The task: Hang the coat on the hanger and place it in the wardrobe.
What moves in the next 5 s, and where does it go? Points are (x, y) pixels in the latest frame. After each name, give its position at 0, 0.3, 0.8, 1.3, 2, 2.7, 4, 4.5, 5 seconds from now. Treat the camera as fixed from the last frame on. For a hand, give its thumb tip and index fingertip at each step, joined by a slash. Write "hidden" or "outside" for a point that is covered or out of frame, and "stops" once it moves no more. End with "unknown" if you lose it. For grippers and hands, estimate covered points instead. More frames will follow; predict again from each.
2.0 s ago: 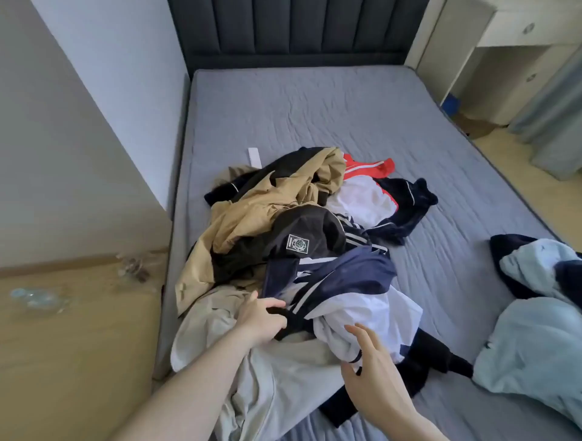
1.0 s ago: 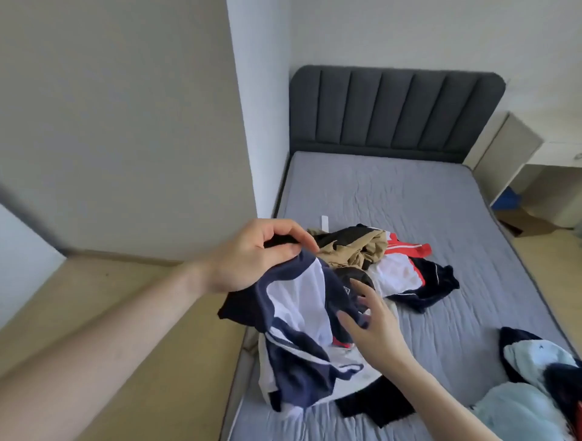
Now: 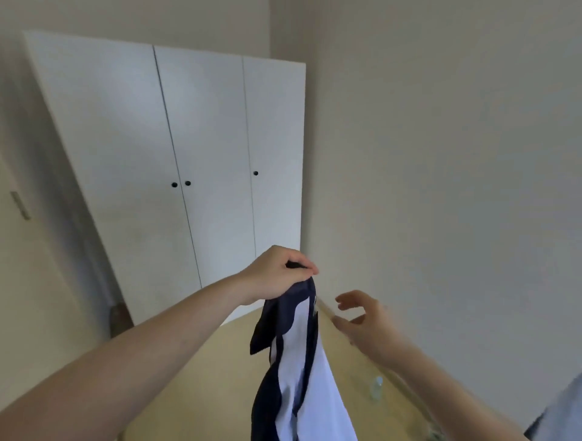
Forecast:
navy and white zip jacket: (296, 373) (270, 313) (271, 248) (256, 217) (225, 191) (211, 198) (228, 233) (247, 235) (224, 239)
white wardrobe door: (123, 186) (123, 186) (123, 186) (123, 186) (123, 186) (119, 179) (68, 224) (56, 226) (48, 225)
white wardrobe door: (216, 177) (216, 177) (216, 177) (216, 177) (216, 177) (216, 177) (235, 163) (255, 168) (271, 162)
left hand: (308, 270)/(318, 272) (285, 232)/(289, 234) (267, 224)/(252, 212) (218, 197)/(216, 200) (178, 185)/(173, 176) (176, 189)/(178, 183) (120, 218)/(117, 227) (124, 244)/(91, 238) (208, 227)/(208, 227)
right hand: (332, 318)/(335, 303) (267, 283)/(274, 268) (279, 197)/(277, 206) (258, 175)/(259, 183) (224, 171)/(219, 170) (201, 180)/(195, 173) (225, 198)/(223, 193) (240, 205)/(238, 195) (230, 198)/(223, 188)

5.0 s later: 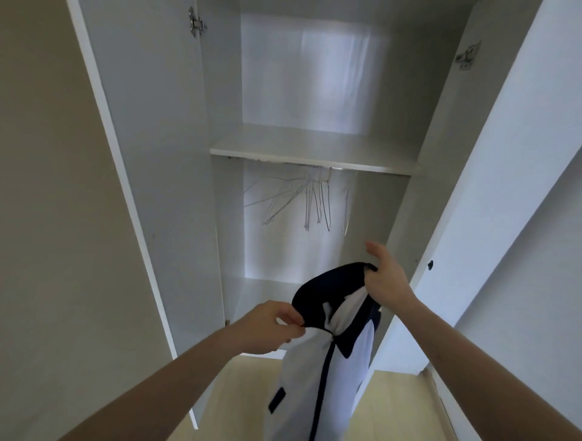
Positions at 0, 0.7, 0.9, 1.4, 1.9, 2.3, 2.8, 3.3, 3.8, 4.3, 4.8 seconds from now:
navy and white zip jacket: (326, 359) (382, 358) (388, 358) (337, 341) (306, 333) (323, 325) (304, 281) (289, 234) (301, 222) (290, 233) (246, 275)
white wire hanger: (346, 209) (346, 209) (346, 209) (346, 209) (346, 209) (346, 209) (346, 209) (346, 209) (346, 206) (350, 203) (353, 256)
left hand: (304, 327)/(306, 322) (347, 319)/(352, 322) (359, 340)/(359, 345) (338, 335)/(340, 341) (288, 359)/(273, 369) (289, 301)/(284, 298) (278, 229)/(278, 233) (285, 197)/(286, 197) (279, 193)/(281, 192) (276, 200)/(277, 201) (254, 221)/(253, 223)
right hand: (370, 269)/(367, 242) (390, 267)/(369, 259) (387, 259)/(368, 253) (376, 251)/(358, 242) (353, 234)/(338, 226) (329, 239)/(313, 235) (358, 242)/(349, 240) (348, 211)/(356, 212) (345, 209)/(343, 212) (358, 218)/(352, 217) (373, 280)/(374, 297)

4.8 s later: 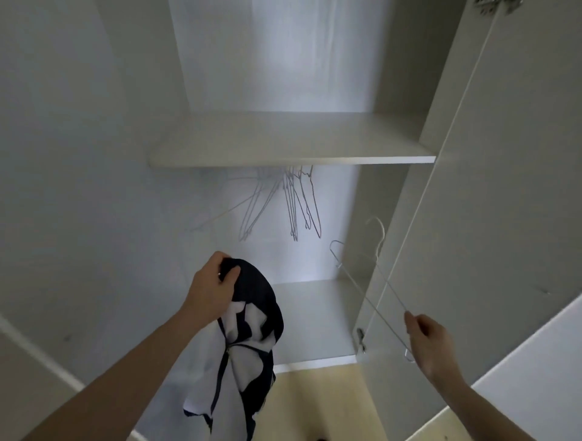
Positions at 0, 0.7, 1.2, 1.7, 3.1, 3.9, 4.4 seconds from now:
navy and white zip jacket: (238, 355) (222, 395) (225, 380) (219, 394) (219, 376) (275, 361) (272, 373)
white wire hanger: (375, 286) (330, 340) (342, 337) (319, 343) (360, 286) (305, 220) (305, 220)
left hand: (235, 266)/(234, 270) (215, 257)/(216, 262) (200, 228)/(202, 229) (221, 220)/(224, 224) (273, 200)/(249, 211) (199, 208)/(194, 210) (199, 211)/(180, 220)
right hand: (408, 316)/(415, 343) (412, 369)/(463, 408) (442, 369)/(500, 413) (415, 372)/(466, 425) (303, 384)/(299, 389) (420, 320)/(416, 304) (436, 334)/(422, 314)

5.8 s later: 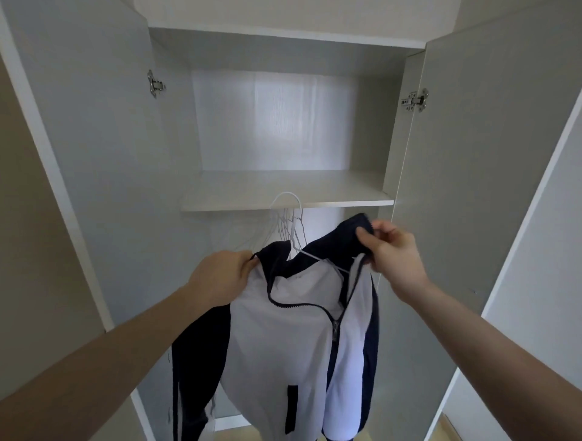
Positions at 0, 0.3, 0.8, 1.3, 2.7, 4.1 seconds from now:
navy and white zip jacket: (282, 341) (290, 338) (290, 306) (277, 313) (266, 344) (266, 374)
white wire hanger: (300, 250) (296, 220) (300, 197) (286, 200) (302, 253) (323, 274)
left hand: (257, 254)/(242, 270) (261, 245)/(241, 268) (268, 231)/(249, 249) (260, 237)/(242, 252) (284, 310)/(272, 299) (294, 328)/(268, 335)
right hand: (358, 231)/(359, 235) (327, 283)/(324, 262) (297, 317)/(302, 312) (290, 311)/(291, 321) (306, 279)/(301, 287) (314, 304)/(319, 301)

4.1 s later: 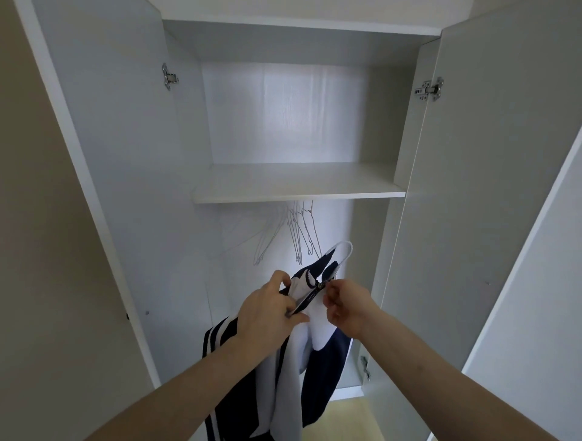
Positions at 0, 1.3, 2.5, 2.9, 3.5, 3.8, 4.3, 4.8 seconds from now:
navy and white zip jacket: (282, 359) (286, 343) (378, 281) (366, 269) (355, 259) (356, 259) (356, 263) (350, 251)
white wire hanger: (336, 264) (311, 261) (380, 207) (378, 202) hidden hidden hidden hidden
left hand: (308, 315)/(284, 322) (263, 279)/(249, 272) (303, 197)/(299, 185) (298, 194)/(290, 187) stops
right hand: (328, 293)/(333, 289) (352, 298)/(358, 315) (388, 252)/(392, 258) (378, 245)/(378, 248) (368, 219)/(366, 223) (366, 217)/(365, 222) (367, 234)/(369, 232) (330, 238)/(330, 235)

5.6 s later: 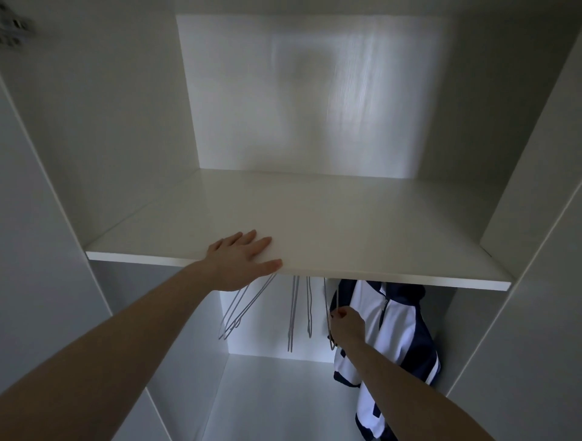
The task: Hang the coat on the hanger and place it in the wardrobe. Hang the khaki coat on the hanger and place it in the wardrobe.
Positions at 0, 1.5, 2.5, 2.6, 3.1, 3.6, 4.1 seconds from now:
rose-gold wire hanger: (331, 311) outside hidden hidden hidden hidden hidden
left hand: (278, 263)/(268, 235) outside unknown
right hand: (341, 316)/(333, 317) outside unknown

